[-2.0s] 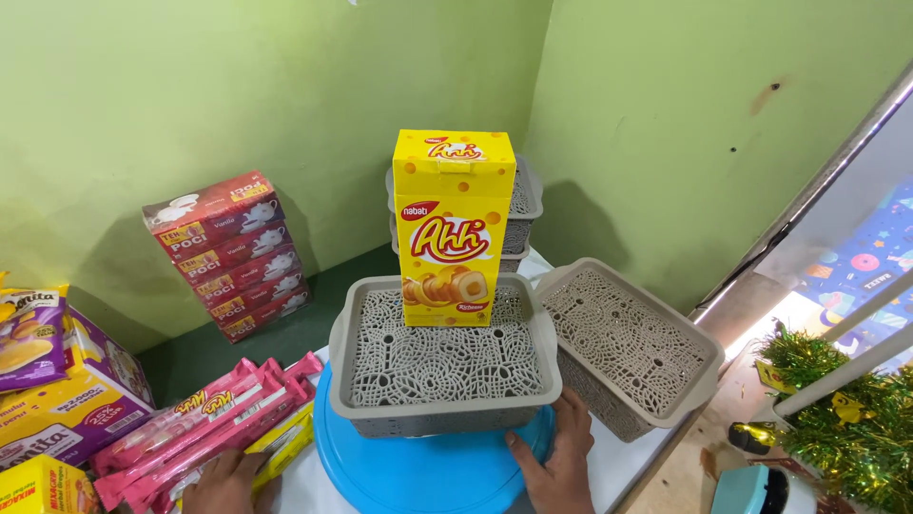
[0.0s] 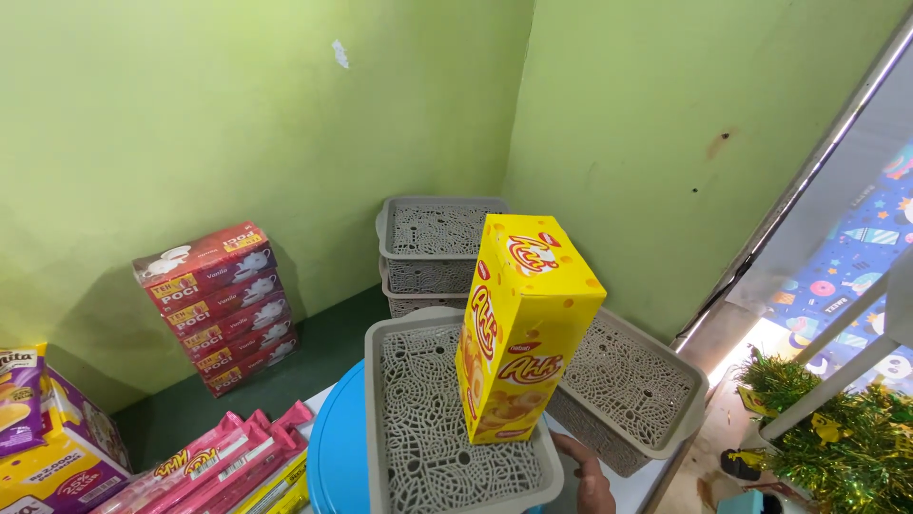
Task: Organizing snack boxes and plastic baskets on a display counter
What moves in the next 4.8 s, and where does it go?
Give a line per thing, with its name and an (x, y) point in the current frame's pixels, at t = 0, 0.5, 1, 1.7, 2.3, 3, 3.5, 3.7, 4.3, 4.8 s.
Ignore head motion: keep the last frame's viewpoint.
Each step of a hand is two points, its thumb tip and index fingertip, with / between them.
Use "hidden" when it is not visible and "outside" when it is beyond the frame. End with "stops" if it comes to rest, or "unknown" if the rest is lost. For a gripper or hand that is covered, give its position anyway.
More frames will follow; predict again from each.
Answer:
yellow Nabati Ahh snack box: (522, 328) (494, 360) (455, 374) (466, 362) (450, 354) (473, 364) (473, 364) (474, 363) (446, 348) (443, 346)
gray lidded plastic basket: (454, 417) (422, 429) stops

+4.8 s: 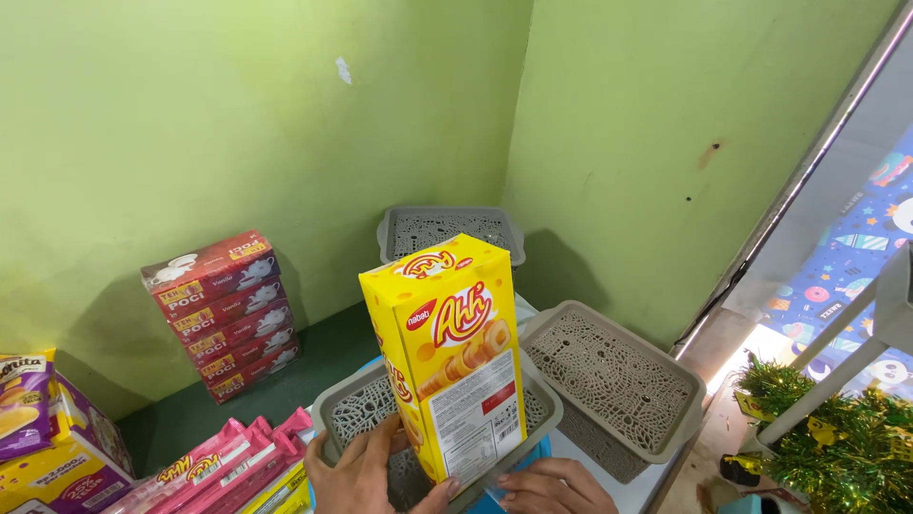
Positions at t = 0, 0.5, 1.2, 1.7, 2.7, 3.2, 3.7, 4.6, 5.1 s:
yellow Nabati Ahh snack box: (448, 357) (435, 354) (464, 366) (471, 379) (475, 378) (472, 379) (470, 379) (480, 386) (478, 381)
left hand: (459, 476)/(396, 417) (447, 455)/(395, 421) (441, 483)/(400, 406) (440, 497)/(405, 412) (442, 498)/(407, 410) (439, 497)/(406, 412) (438, 496)/(405, 412) (442, 501)/(410, 415) (448, 495)/(414, 412)
right hand: (520, 502)/(503, 489) (491, 504)/(493, 506) (480, 501)/(492, 507) (469, 491)/(478, 487) outside/(489, 504) (468, 491)/(471, 478) (472, 489)/(470, 473) (478, 501)/(480, 499) (476, 507)/(488, 511)

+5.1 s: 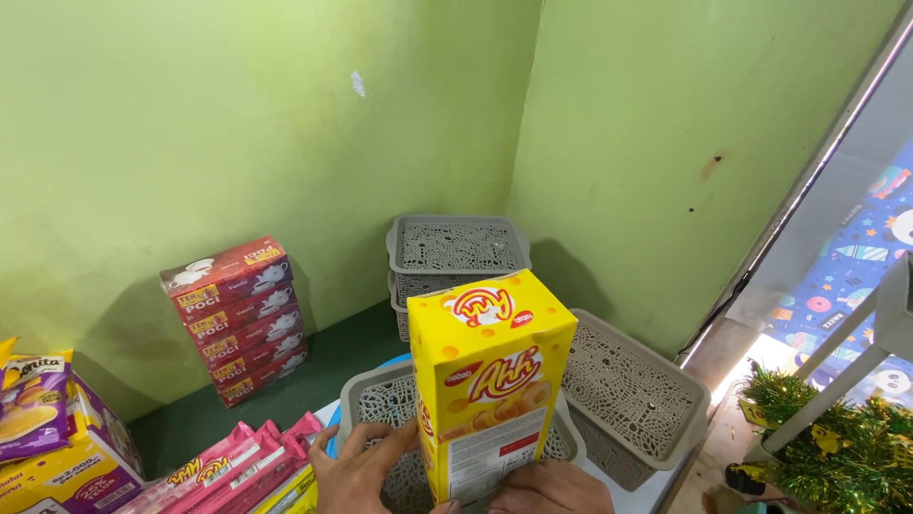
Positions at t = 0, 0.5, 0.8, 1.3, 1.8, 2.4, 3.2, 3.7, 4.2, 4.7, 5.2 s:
yellow Nabati Ahh snack box: (486, 383) (501, 396) (502, 394) (495, 390) (499, 390) (506, 385) (469, 395) (490, 377) (510, 359) (515, 336) (515, 336)
gray lidded plastic basket: (462, 435) (462, 435) (462, 435) (462, 435) (462, 435) (470, 438) (447, 438) (443, 434) stops
left hand: (458, 495)/(423, 414) (457, 504)/(430, 426) outside/(429, 425) (452, 510)/(428, 426) (456, 511)/(429, 428) (450, 481)/(436, 427) (330, 499)/(332, 467) unknown
right hand: (487, 505)/(498, 510) (486, 492)/(511, 504) (496, 504)/(503, 499) (488, 489)/(541, 469) (503, 493)/(543, 470) (515, 484)/(512, 477) (542, 490)/(552, 489) unknown

